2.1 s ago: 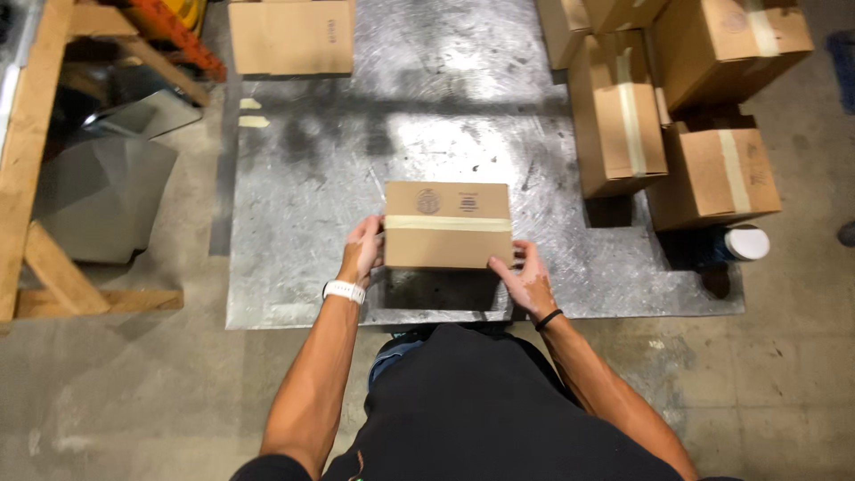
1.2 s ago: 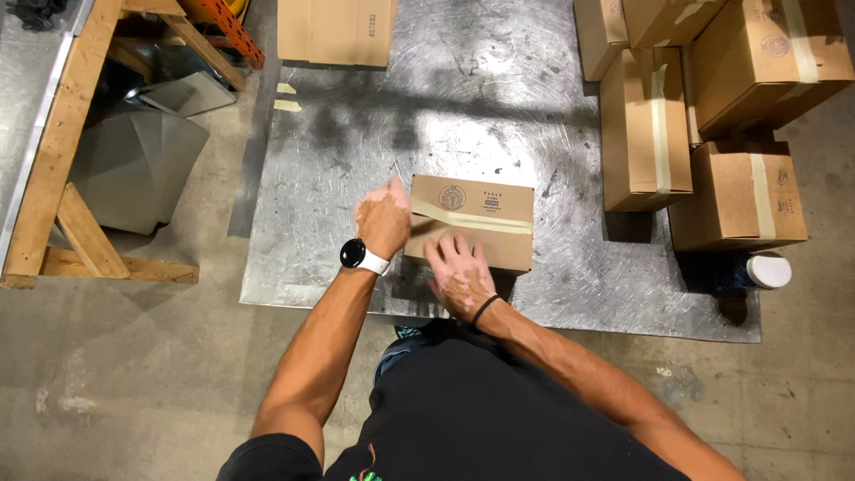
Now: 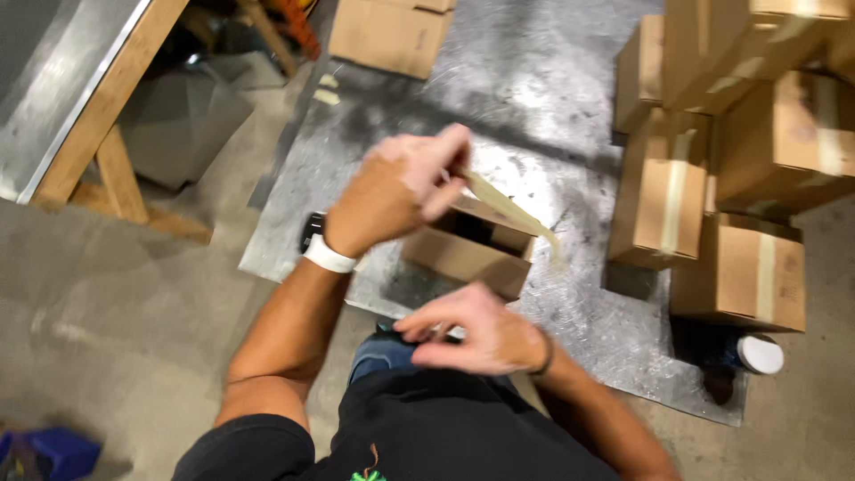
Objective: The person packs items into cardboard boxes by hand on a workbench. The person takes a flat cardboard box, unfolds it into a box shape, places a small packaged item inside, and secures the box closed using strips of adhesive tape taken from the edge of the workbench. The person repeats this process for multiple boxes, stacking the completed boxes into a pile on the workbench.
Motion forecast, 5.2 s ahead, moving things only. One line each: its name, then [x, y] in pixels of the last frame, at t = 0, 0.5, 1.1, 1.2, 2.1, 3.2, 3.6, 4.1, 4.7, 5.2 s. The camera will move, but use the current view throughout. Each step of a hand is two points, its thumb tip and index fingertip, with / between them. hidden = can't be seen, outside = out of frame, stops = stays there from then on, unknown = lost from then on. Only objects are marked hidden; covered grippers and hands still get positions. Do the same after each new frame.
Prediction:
medium cardboard box: [470, 249] [470, 249] [470, 249] [470, 249] [470, 249] [470, 249] [468, 237] [470, 233] [463, 228] [469, 256]
masking tape strip: [514, 214] [216, 144] [215, 76] [237, 79] [311, 104] stops
left hand: [469, 186]/[464, 165] [224, 123]/[231, 103] [236, 100]/[243, 96] [250, 95]/[254, 94] [321, 114]/[324, 124] [261, 209]/[257, 218] [354, 190]/[354, 183] [445, 273]/[470, 237] [402, 224]/[426, 195] [450, 305]/[457, 216]
right hand: [414, 348]/[401, 311] [257, 133]/[259, 117] [241, 83]/[243, 77] [264, 84]/[269, 81] [326, 105]/[338, 114] [311, 140]/[340, 114] [500, 219]/[502, 238] [477, 279]/[508, 197] [466, 262]/[513, 194] [552, 261]/[575, 253]

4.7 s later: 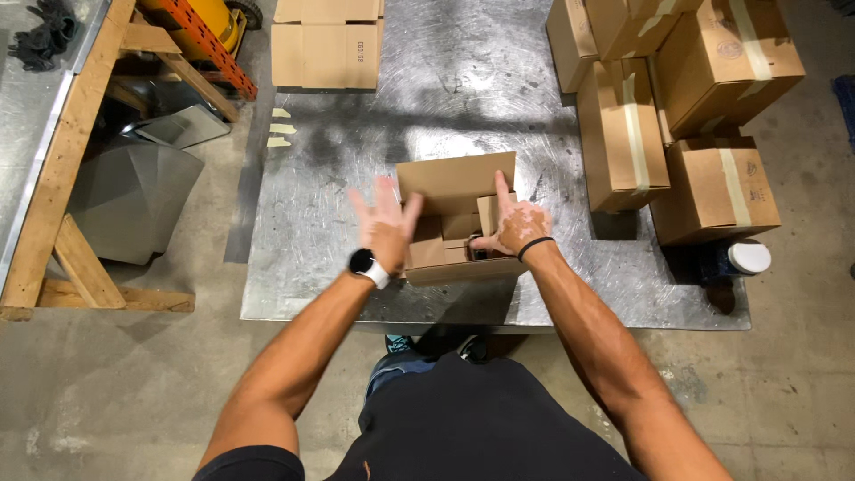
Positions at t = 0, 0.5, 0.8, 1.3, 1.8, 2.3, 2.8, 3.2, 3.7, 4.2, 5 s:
medium cardboard box: [457, 220] [467, 247] [464, 241] [470, 244] [461, 249] [444, 243] [429, 240] [436, 243] [453, 240] [458, 154] [474, 165]
small black and white packaged item: [477, 247] [477, 247] [477, 247] [492, 223] [506, 202] [821, 342] [762, 305] [753, 299] [745, 306] stops
left hand: [398, 232]/[414, 198] [467, 294]/[450, 209] [467, 299]/[449, 205] [467, 299]/[447, 208] [464, 296]/[447, 210] [460, 294]/[447, 221] [451, 290]/[433, 228] [453, 289]/[438, 227] [400, 241]/[349, 218] [332, 207]/[349, 180] [447, 173]/[403, 163]
right hand: [471, 250]/[496, 175] [545, 230]/[563, 217] [515, 220]/[524, 209] [485, 258]/[474, 250] [517, 236]/[537, 212] [771, 343]/[817, 353] [735, 317]/[766, 318] [730, 313]/[772, 307] [556, 231]/[577, 214] [528, 215]/[533, 182] [543, 79]/[553, 95]

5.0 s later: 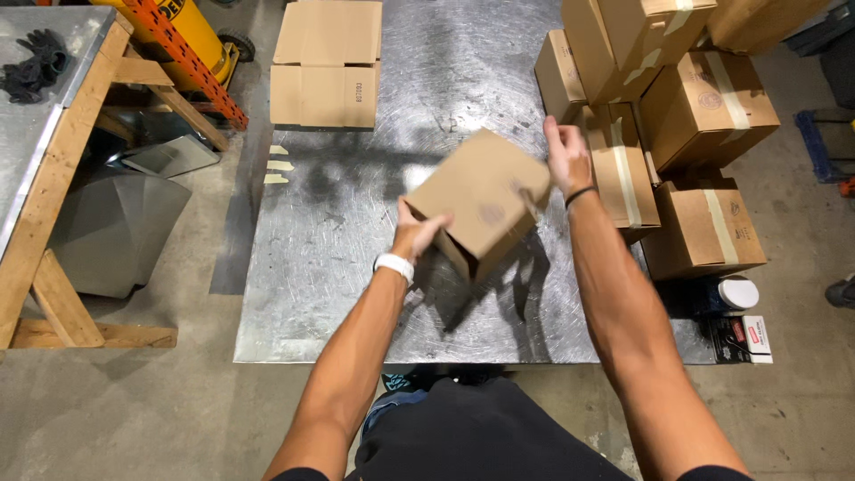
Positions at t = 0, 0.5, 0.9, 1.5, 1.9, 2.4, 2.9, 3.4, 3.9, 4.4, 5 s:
medium cardboard box: [477, 200] [464, 193] [462, 255] [469, 247] [459, 245] [464, 248] [452, 245] [446, 241] stops
masking tape strip: hidden [455, 244] [455, 244] [455, 244] [445, 240] [468, 237] [472, 214] [601, 212] [551, 212] [337, 215] [200, 201]
left hand: [453, 210]/[406, 199] [408, 225]/[389, 195] [413, 272]/[384, 256] [396, 254]/[398, 258] [375, 251]/[384, 255] [382, 256]/[374, 238] [424, 260]/[414, 221] [420, 257]/[421, 220] [504, 249]/[464, 201] [342, 227]/[343, 224] [208, 202]/[212, 202]
right hand: [545, 123]/[553, 136] [522, 241]/[532, 217] [518, 263]/[521, 256] [511, 257]/[519, 256] [439, 264]/[440, 246] [390, 255]/[391, 249] [480, 190]/[474, 182] [686, 189]/[689, 189] [553, 205]/[547, 173] [360, 187]/[354, 187] [236, 199]/[241, 197]

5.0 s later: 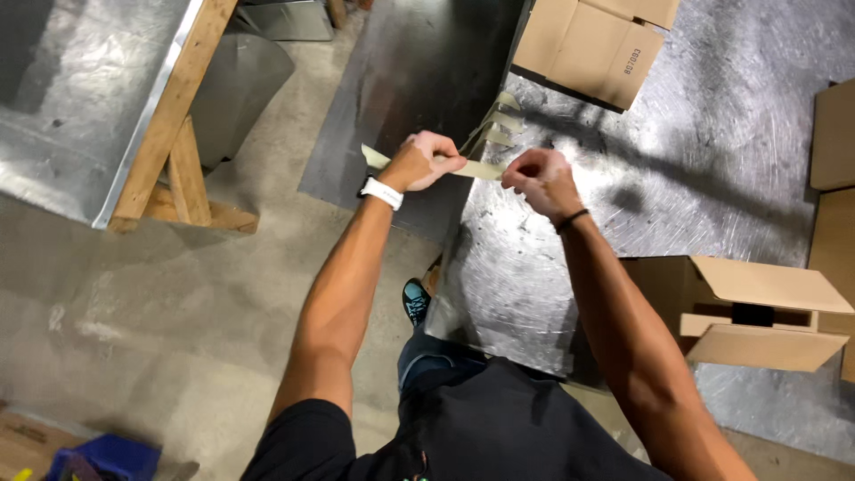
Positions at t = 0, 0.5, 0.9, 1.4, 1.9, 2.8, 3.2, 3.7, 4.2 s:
medium cardboard box: [735, 314] [735, 314] [735, 314] [735, 314] [735, 314] [736, 338] [746, 376] [796, 371] [720, 351]
masking tape strip: [470, 168] [483, 156] [483, 154] [472, 151] [493, 152] stops
left hand: [465, 165]/[463, 164] [474, 151]/[470, 157] [475, 157]/[473, 162] [465, 170]/[460, 169] [396, 211]/[378, 202] [741, 301]/[683, 265] [788, 386]/[716, 295] [818, 454]/[812, 414] [730, 418]/[696, 437]
right hand: [503, 175]/[507, 174] [501, 158]/[506, 162] [498, 155]/[506, 159] [482, 172]/[506, 166] [483, 184]/[512, 153] [810, 413]/[808, 331] [738, 412]/[766, 367] outside [726, 364]/[725, 351]

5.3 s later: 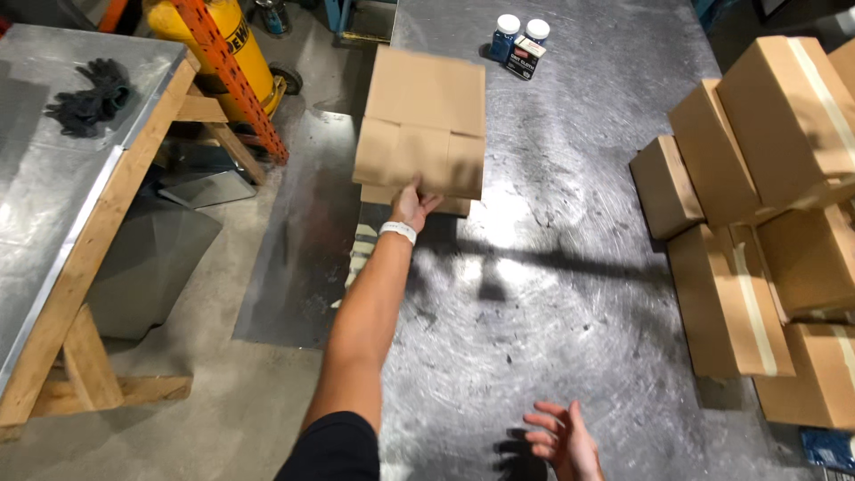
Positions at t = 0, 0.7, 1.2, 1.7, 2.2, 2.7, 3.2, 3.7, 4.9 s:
medium cardboard box: [422, 124] [421, 153] stops
small cardboard box: [812, 374] [812, 374] [812, 374] [835, 367] [732, 425] [550, 399] [577, 414] [577, 409] [595, 430]
masking tape strip: [847, 358] [847, 358] [847, 358] [847, 358] [847, 358] [512, 367] [520, 369] [554, 383] [656, 361]
left hand: [421, 176]/[422, 179] [537, 323]/[541, 336] [605, 437]/[602, 461] [678, 456]/[676, 476] [650, 388]/[641, 382] [500, 389]/[496, 382] [491, 397]/[485, 396] [581, 450]/[562, 433] outside/[589, 392]
right hand: [577, 400]/[538, 402] [583, 391]/[548, 398] [815, 405]/[835, 410] [838, 393]/outside outside/[817, 410] outside/[591, 398] [548, 479]/[575, 393] [548, 435]/[569, 386] [818, 435]/[829, 430]

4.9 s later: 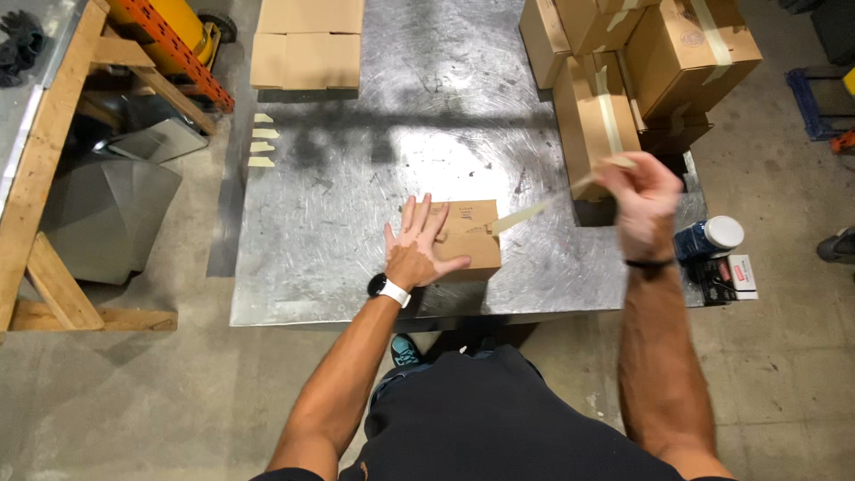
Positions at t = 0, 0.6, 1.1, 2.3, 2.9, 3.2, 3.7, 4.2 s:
masking tape strip: [548, 202] [578, 219] [554, 169] [256, 185] [291, 200] [297, 203] [269, 186] hidden
left hand: [474, 263]/[442, 201] [474, 265]/[448, 204] [582, 233]/[550, 169] [218, 180]/[220, 186] [255, 194]/[262, 201] [265, 196]/[273, 204] [250, 214]/[241, 219] [221, 277]/[207, 289]
right hand: [592, 170]/[600, 162] [695, 174]/[693, 178] [596, 140]/[607, 107] [255, 174]/[271, 177] [270, 174]/[284, 178] [275, 179]/[289, 181] [229, 212]/[238, 176] [308, 220]/[325, 188]

